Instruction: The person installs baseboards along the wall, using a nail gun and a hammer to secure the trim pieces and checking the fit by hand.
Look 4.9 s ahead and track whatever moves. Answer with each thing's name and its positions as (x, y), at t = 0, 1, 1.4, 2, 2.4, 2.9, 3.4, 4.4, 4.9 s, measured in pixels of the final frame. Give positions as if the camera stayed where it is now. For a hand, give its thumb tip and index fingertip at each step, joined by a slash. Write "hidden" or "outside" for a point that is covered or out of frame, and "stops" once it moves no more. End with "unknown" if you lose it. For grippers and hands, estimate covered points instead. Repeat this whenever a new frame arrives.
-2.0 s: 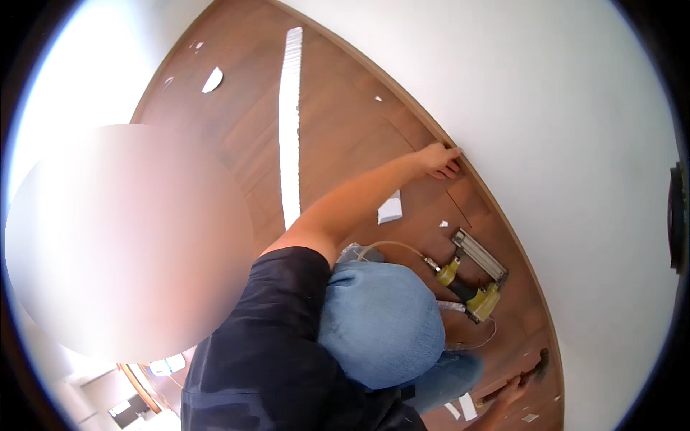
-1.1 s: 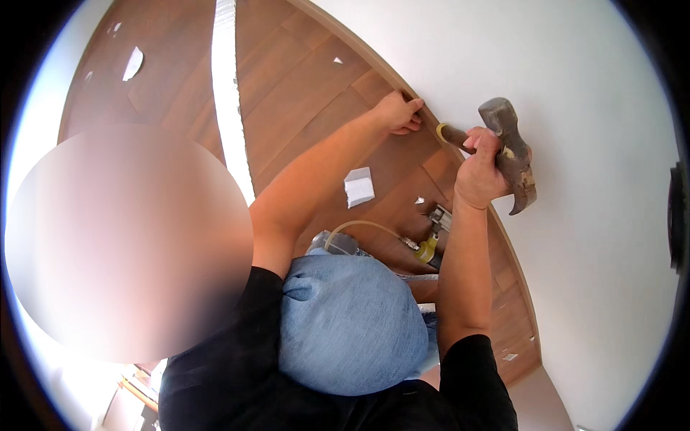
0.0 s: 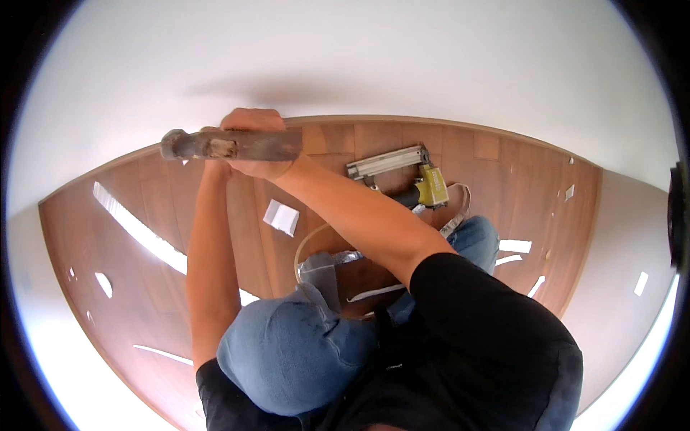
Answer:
claw hammer with wooden handle: (229, 145) (466, 159) (468, 175) stops
yellow pneumatic nail gun: (410, 179) (410, 179) (394, 177) (400, 179) (270, 196) (245, 172) (240, 174) (246, 171) (353, 213)
left hand: (232, 129)/(233, 128) (238, 124)/(240, 131) (239, 124)/(240, 129) (237, 126)/(236, 130) (237, 125)/(247, 131) (233, 127)/(256, 131) (232, 127)/(257, 132) (233, 128)/(257, 135) (236, 123)/(247, 127)
right hand: (208, 141)/(219, 140) (465, 164)/(473, 153) (430, 203)/(422, 174) (384, 203)/(383, 168) (263, 193)/(269, 170) (248, 193)/(254, 163) (246, 196)/(251, 168) (245, 193)/(253, 166) (337, 226)/(341, 199)

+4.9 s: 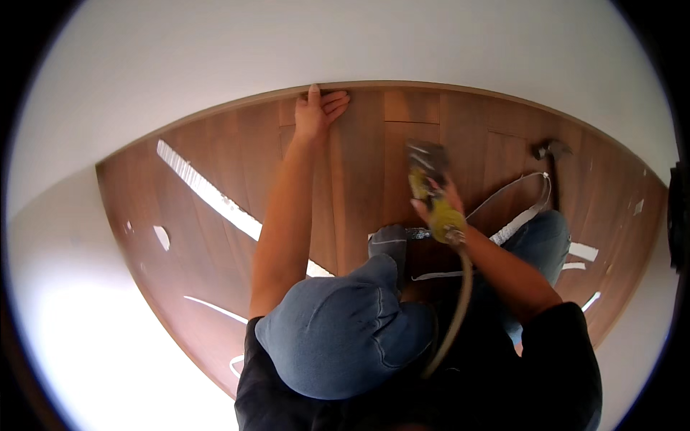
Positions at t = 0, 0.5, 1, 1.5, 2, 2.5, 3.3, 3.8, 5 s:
yellow pneumatic nail gun: (433, 190) (474, 189) (460, 187) (461, 172) (466, 162) (449, 172) (525, 238) stops
left hand: (313, 85)/(324, 90) (321, 94)/(321, 98) (425, 227)/(441, 184) (426, 232)/(417, 218) (387, 186)/(388, 179) (345, 212)/(349, 205) (250, 387)/(248, 363) (522, 325)/(522, 319) outside
right hand: (415, 201)/(422, 174) (450, 201)/(463, 174) (485, 195)/(468, 175) (500, 164)/(477, 149) (515, 174)/(497, 149) (479, 182)/(475, 164) (557, 280)/(568, 283) (538, 289)/(548, 291) outside

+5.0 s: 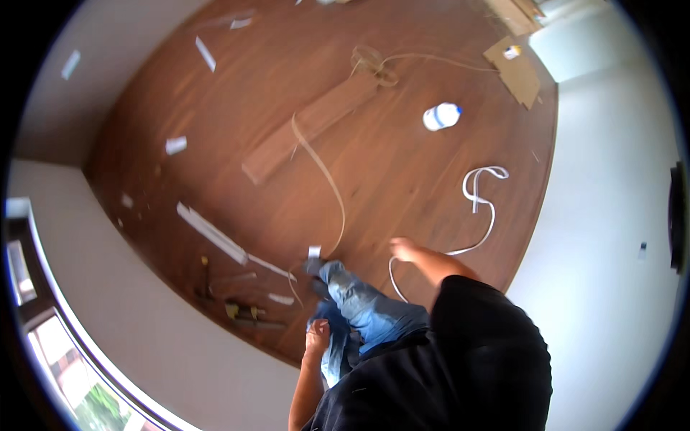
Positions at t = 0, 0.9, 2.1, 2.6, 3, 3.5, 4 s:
left hand: (324, 324)/(323, 321) (398, 221)/(393, 216) (479, 64)/(474, 65) (516, 36)/(511, 36) (525, 40)/(523, 40) (520, 32)/(517, 32) (518, 6)/(515, 6)
right hand: (390, 237)/(391, 243) (520, 186)/(521, 181) (552, 127)/(551, 130) (557, 123)/(555, 126) (560, 108)/(558, 109) (563, 74)/(562, 74) (549, 48)/(548, 50)

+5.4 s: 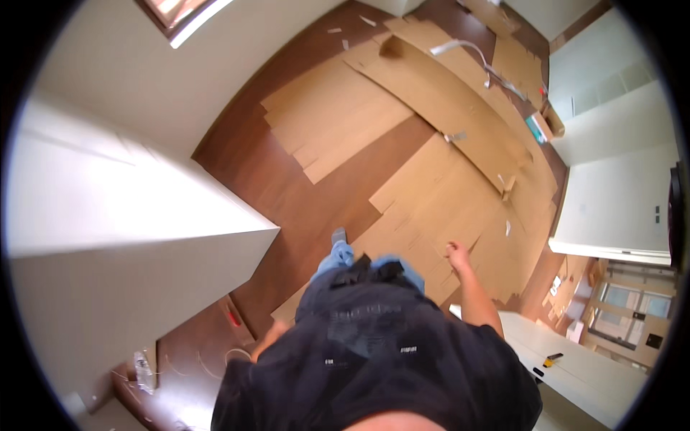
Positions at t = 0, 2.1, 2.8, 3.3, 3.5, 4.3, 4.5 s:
right hand: (453, 245)/(453, 242) outside unknown

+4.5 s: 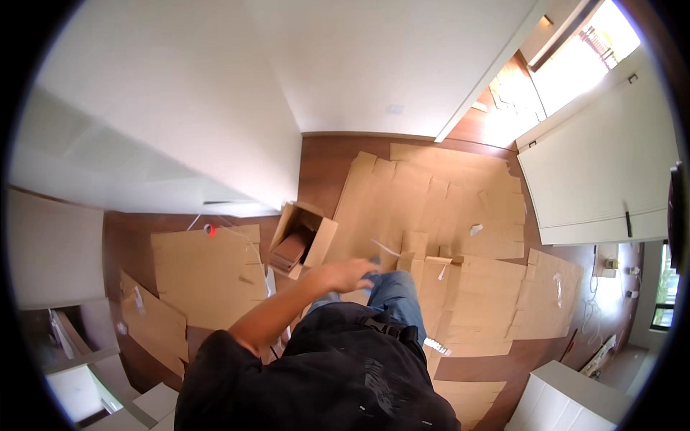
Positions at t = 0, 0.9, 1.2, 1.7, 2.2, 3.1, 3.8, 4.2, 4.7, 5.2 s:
silver strip of nails: hidden hidden (462, 88) (462, 88) (460, 89) (495, 77) (547, 131) (579, 208) (602, 244) (613, 266)
left hand: (368, 285)/(374, 270) (461, 145)/(458, 147) (523, 100)/(521, 101) (483, 94)/(482, 96) (457, 93)/(455, 92) (492, 80)/(489, 81) (546, 128)/(542, 126) (575, 211)/(571, 209) (597, 254)/(593, 252) (611, 269)/(608, 267)
right hand: (421, 379)/(416, 382) (549, 242)/(547, 243) (554, 212)/(551, 214) (558, 163)/(555, 171) (551, 137)/(552, 146) (545, 125)/(544, 130) (524, 239)/(517, 244) (548, 254)/(542, 255) (552, 346)/(548, 347) (588, 346)/(586, 346)

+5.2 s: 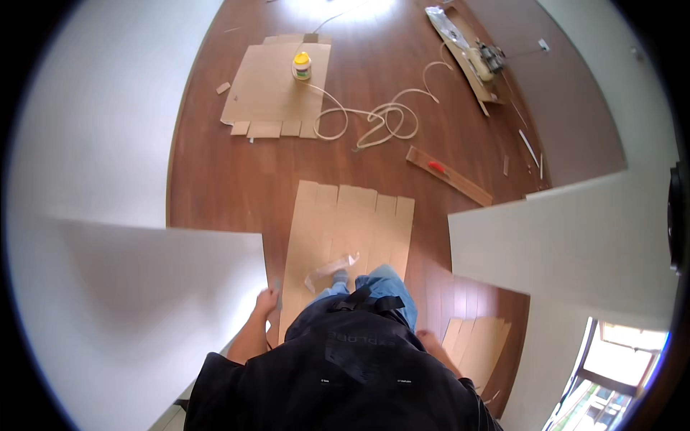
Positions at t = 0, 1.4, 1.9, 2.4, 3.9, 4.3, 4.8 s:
silver strip of nails: (277, 295) (311, 20) (321, 1) outside outside outside outside
left hand: (284, 293)/(282, 294) (308, 21)/(309, 25) (318, 1)/(315, 5) outside outside outside outside
right hand: (421, 336)/(420, 336) (420, 36)/(421, 40) outside/(407, 1) outside outside outside outside

